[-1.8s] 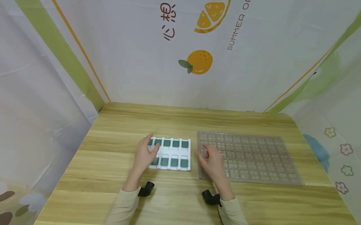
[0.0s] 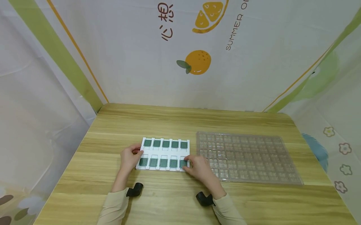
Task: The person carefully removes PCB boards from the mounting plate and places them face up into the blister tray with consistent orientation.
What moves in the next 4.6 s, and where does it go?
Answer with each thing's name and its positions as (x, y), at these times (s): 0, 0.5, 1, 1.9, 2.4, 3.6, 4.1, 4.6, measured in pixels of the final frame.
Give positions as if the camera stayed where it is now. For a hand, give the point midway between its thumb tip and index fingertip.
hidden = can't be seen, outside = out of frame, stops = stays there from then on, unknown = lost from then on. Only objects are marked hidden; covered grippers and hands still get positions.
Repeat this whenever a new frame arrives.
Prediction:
green square PCB: (183, 164) (185, 162) (193, 153) (202, 143) (204, 138) stops
right hand: (180, 165) (182, 163) (191, 155) (199, 144) (201, 138) (200, 137) (200, 138) (197, 144)

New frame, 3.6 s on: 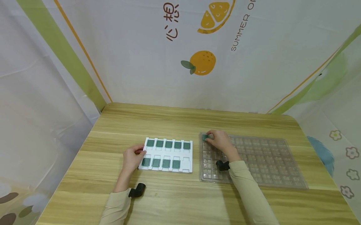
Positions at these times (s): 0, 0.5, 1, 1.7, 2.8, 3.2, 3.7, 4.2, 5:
green square PCB: (177, 164) (177, 164) (177, 164) (177, 164) (177, 164) (176, 164) (177, 162) (184, 158) (199, 149)
right hand: (203, 138) (203, 139) (200, 145) (192, 153) (175, 165) (175, 165) (175, 164) (182, 160) (197, 150)

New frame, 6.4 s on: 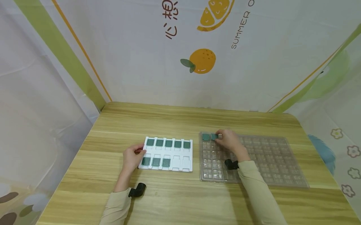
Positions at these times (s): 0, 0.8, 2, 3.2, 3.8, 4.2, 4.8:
right hand: (213, 138) (212, 138) (205, 145) (188, 153) (176, 157) (169, 160) (164, 164)

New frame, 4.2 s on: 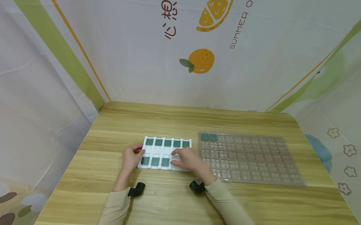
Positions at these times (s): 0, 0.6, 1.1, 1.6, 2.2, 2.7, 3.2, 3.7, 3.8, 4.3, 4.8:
green square PCB: (165, 162) (165, 162) (165, 162) (166, 159) (175, 153) (182, 151) (191, 148) (201, 146) (202, 145) (211, 143) (219, 138)
right hand: (168, 159) (163, 163) (163, 163) (163, 160) (173, 154) (179, 153) (189, 150) (198, 147) (200, 147) (209, 145) (217, 140)

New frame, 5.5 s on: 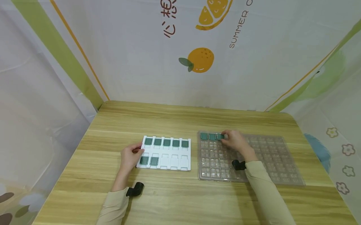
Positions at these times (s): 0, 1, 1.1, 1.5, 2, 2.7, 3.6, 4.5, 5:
right hand: (219, 137) (219, 137) (219, 137) (217, 137) (214, 139) (203, 144) (187, 150) (166, 156) (158, 160)

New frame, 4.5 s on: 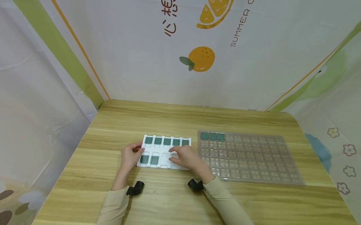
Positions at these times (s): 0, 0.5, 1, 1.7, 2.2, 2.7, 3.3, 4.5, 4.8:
green square PCB: (155, 160) (155, 160) (155, 160) (154, 159) (158, 156) (168, 152) (181, 149) (203, 142) (204, 142)
right hand: (166, 156) (158, 159) (153, 161) (152, 161) (156, 158) (167, 154) (178, 151) (201, 143) (202, 143)

